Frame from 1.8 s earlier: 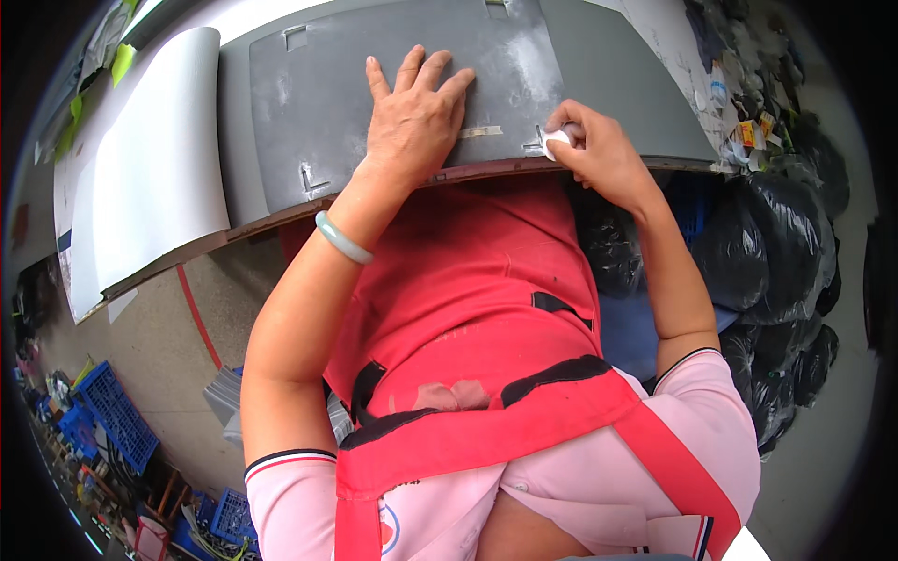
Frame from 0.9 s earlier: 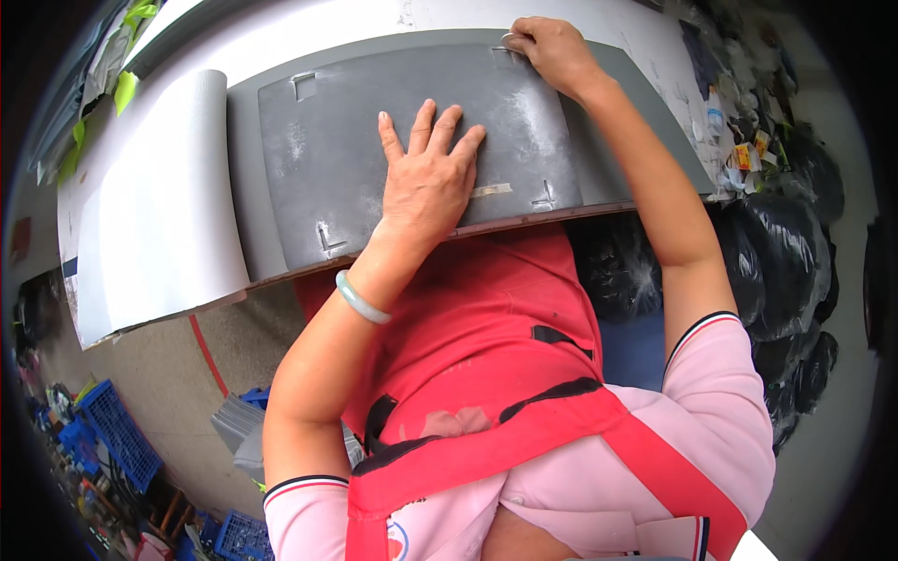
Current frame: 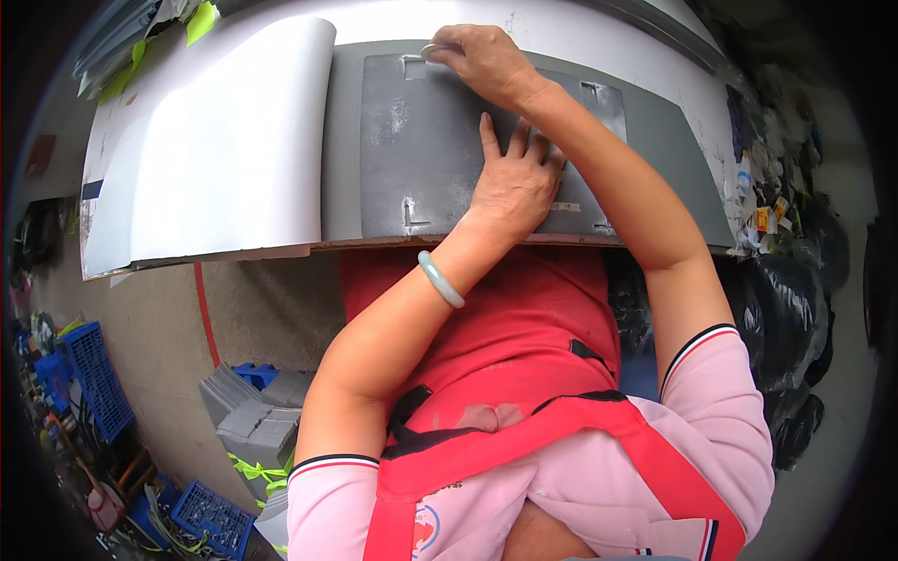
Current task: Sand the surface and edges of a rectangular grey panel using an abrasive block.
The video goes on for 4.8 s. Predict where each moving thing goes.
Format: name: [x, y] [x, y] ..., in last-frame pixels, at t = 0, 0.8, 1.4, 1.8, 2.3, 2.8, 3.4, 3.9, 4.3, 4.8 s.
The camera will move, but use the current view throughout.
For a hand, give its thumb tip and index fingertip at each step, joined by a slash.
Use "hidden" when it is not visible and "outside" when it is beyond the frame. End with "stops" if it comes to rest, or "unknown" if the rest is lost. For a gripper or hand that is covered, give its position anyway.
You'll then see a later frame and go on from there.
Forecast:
grey template panel with cutouts: [488, 146] [488, 146] [488, 146] [488, 146] [488, 146] [502, 131] [511, 91] [504, 96] [550, 84] [552, 137]
small white chalk disc: [431, 52] [414, 60] [421, 201] [420, 196] [431, 188] [633, 114] [627, 99] [623, 98] [670, 100] [695, 172]
grey sheet with white backing: [652, 161] [652, 161] [652, 161] [652, 161] [652, 161] [652, 161] [652, 161] [652, 161] [652, 161] [378, 138]
left hand: [553, 175]/[557, 146] [553, 175]/[559, 143] [563, 173]/[563, 142] [560, 170]/[559, 145] [556, 169]/[562, 140] [554, 167]/[556, 144] [485, 232]/[494, 210] [478, 224]/[487, 216] [611, 230]/[616, 222] [616, 107]/[619, 89]
right hand: [431, 50]/[434, 44] [418, 50]/[420, 52] [419, 189]/[423, 189] [416, 206]/[424, 194] [441, 188]/[452, 174] [629, 109]/[626, 115] [630, 101]/[621, 96] [625, 102]/[616, 99] [673, 107]/[655, 94] [700, 174]/[678, 151]

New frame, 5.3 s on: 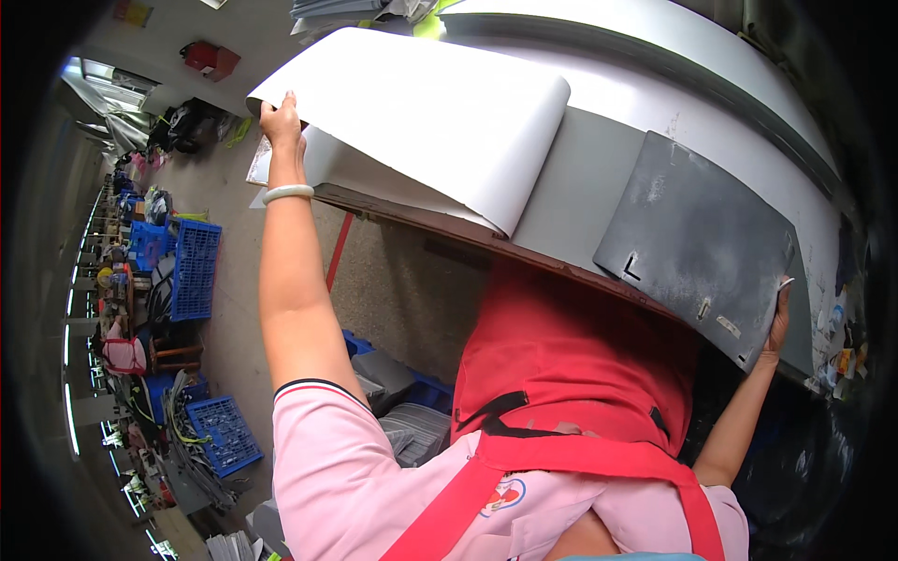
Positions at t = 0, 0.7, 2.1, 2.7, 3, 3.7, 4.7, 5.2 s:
grey template panel with cutouts: [702, 238] [675, 220] [653, 219] [651, 218] stops
small white chalk disc: [786, 283] [764, 237] [736, 224] [745, 232] [739, 256] [717, 307] [726, 184] [736, 192]
grey sheet with white backing: [421, 119] [444, 143] stops
left hand: [283, 94]/[280, 96] [407, 131]/[403, 113] [574, 264]/[578, 254] [673, 270]/[671, 263] [672, 255]/[671, 249] [674, 250]/[684, 237] stops
right hand: [784, 278]/[770, 264] [763, 240]/[756, 236] [735, 224]/[735, 228] [740, 229]/[741, 232] [736, 255]/[734, 256] [717, 310]/[720, 309] [727, 182]/[730, 180] [736, 189]/[736, 196]

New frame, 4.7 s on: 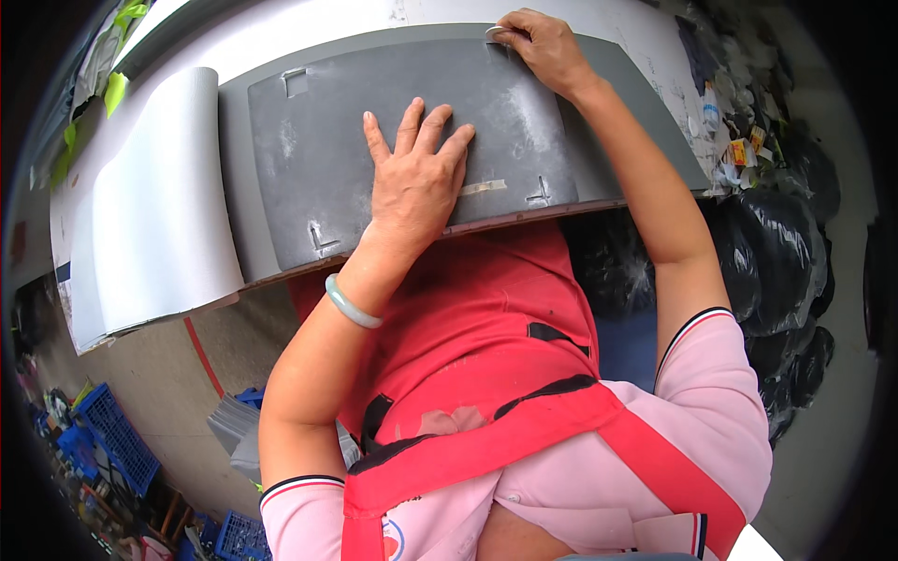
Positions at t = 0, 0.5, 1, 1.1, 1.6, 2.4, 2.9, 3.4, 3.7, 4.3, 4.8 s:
grey template panel with cutouts: [407, 140] [407, 140] [407, 140] [407, 140] [407, 140] [407, 140] [407, 140] [407, 140] [407, 140] [423, 112] [369, 116]
small white chalk disc: [497, 34] [515, 36] [497, 19] [428, 26] [292, 66] [319, 127] [341, 235] [331, 228] [389, 138] [539, 94] [619, 59]
left hand: [458, 155]/[466, 131] [459, 153]/[467, 129] [459, 150]/[466, 124] [463, 149]/[467, 122] [472, 149]/[469, 119] [475, 144]/[470, 112] [480, 149]/[472, 110] [478, 141]/[472, 113] [471, 137]/[467, 109] [485, 177]/[499, 157] [445, 221]/[436, 181]
right hand: [496, 31]/[501, 27] [513, 33]/[518, 41] [481, 21]/[482, 17] [425, 28]/[430, 24] [291, 65]/[304, 59] [312, 122]/[319, 120] [337, 225]/[341, 217] [325, 231]/[332, 208] [387, 144]/[390, 133] [544, 91]/[539, 91] [642, 57]/[630, 54]

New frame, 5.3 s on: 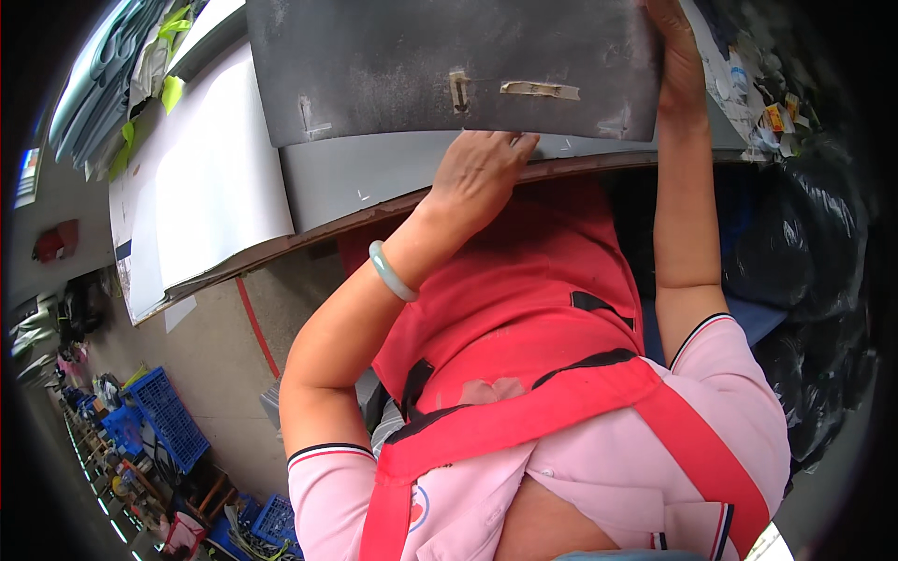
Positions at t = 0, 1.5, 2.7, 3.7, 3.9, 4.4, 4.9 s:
grey template panel with cutouts: [456, 49] outside [423, 97] [447, 103] stops
small white chalk disc: hidden [676, 10] [559, 68] [566, 69] [567, 73] stops
grey sheet with white backing: [414, 165] [221, 177] stops
left hand: [520, 157]/[535, 132] [173, 266]/[179, 271] [371, 206]/[360, 181] [381, 204]/[380, 192] [378, 206]/[373, 196] stops
right hand: [672, 1]/outside [680, 16]/[648, 1] [559, 65]/[560, 70] [563, 68]/[571, 75] [563, 73]/[572, 80] stops

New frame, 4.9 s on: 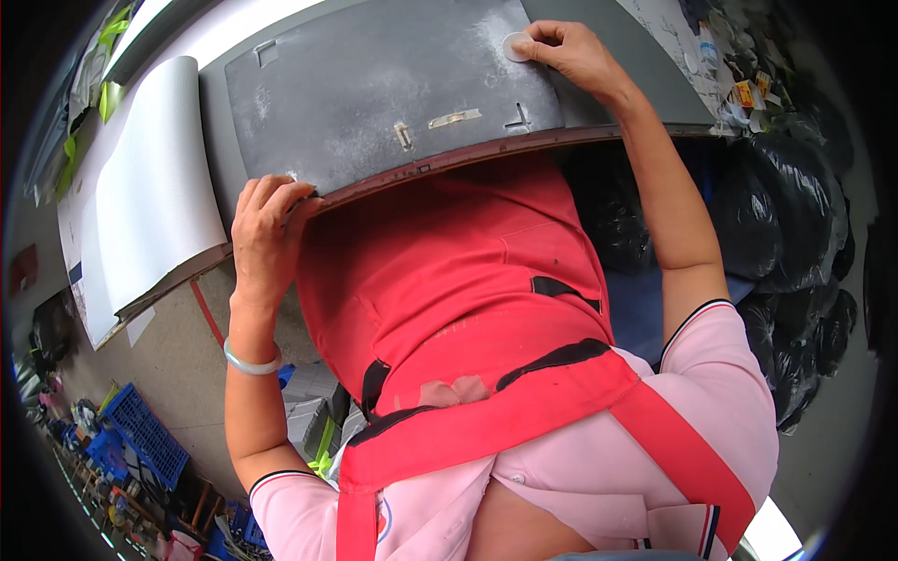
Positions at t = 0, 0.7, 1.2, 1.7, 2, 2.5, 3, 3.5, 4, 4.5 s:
small white chalk disc: [516, 46] [528, 47] [528, 106] [510, 55] [500, 28] outside outside outside [267, 39] [273, 46]
left hand: [312, 203]/[305, 191] [452, 122]/[448, 115] [444, 104]/[455, 77] [446, 103]/[455, 77] [447, 101]/[455, 76] [445, 114]/[458, 80] [446, 113]/[458, 81] [456, 111]/[460, 80] [467, 110]/[465, 74] [466, 108]/[466, 75]
right hand: [511, 48]/[521, 52] [522, 47]/[529, 53] [528, 104]/[529, 101] [526, 116]/[531, 112] [530, 108]/[533, 97] outside outside outside [263, 41]/[276, 36] [269, 34]/[276, 36]

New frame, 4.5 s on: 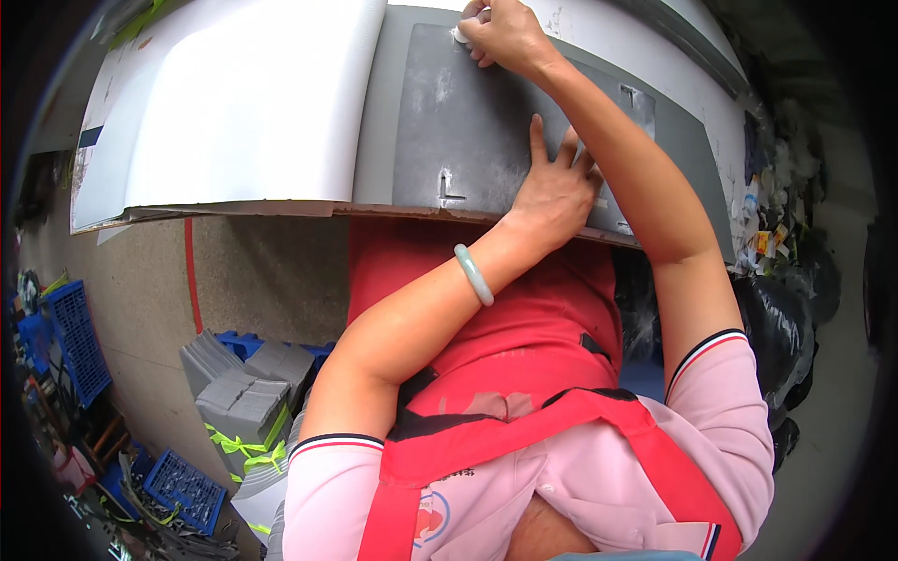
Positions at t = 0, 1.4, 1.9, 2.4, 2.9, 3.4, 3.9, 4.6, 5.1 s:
grey template panel with cutouts: [522, 126] [522, 126] [522, 126] [552, 118] [654, 99] [608, 90] [596, 96] [582, 106] [572, 101]
small white chalk disc: [462, 32] [448, 187] [652, 141] [669, 135] [722, 138] [704, 143] [695, 146] [688, 143] [679, 140]
left hand: [585, 188]/[599, 162] [594, 187]/[598, 155] [586, 179]/[595, 160] [601, 267]/[625, 261] [543, 212]/[550, 198] [519, 203]/[528, 186] [530, 203]/[534, 187] [554, 212]/[549, 194] [475, 191]/[519, 168]
right hand: [469, 20]/[467, 25] [449, 187]/[460, 171] [649, 132]/[650, 134] [667, 136]/[659, 132] [730, 141]/[702, 107] [709, 145]/[680, 118] [699, 152]/[676, 128] [694, 145]/[667, 122] [686, 139]/[663, 118]

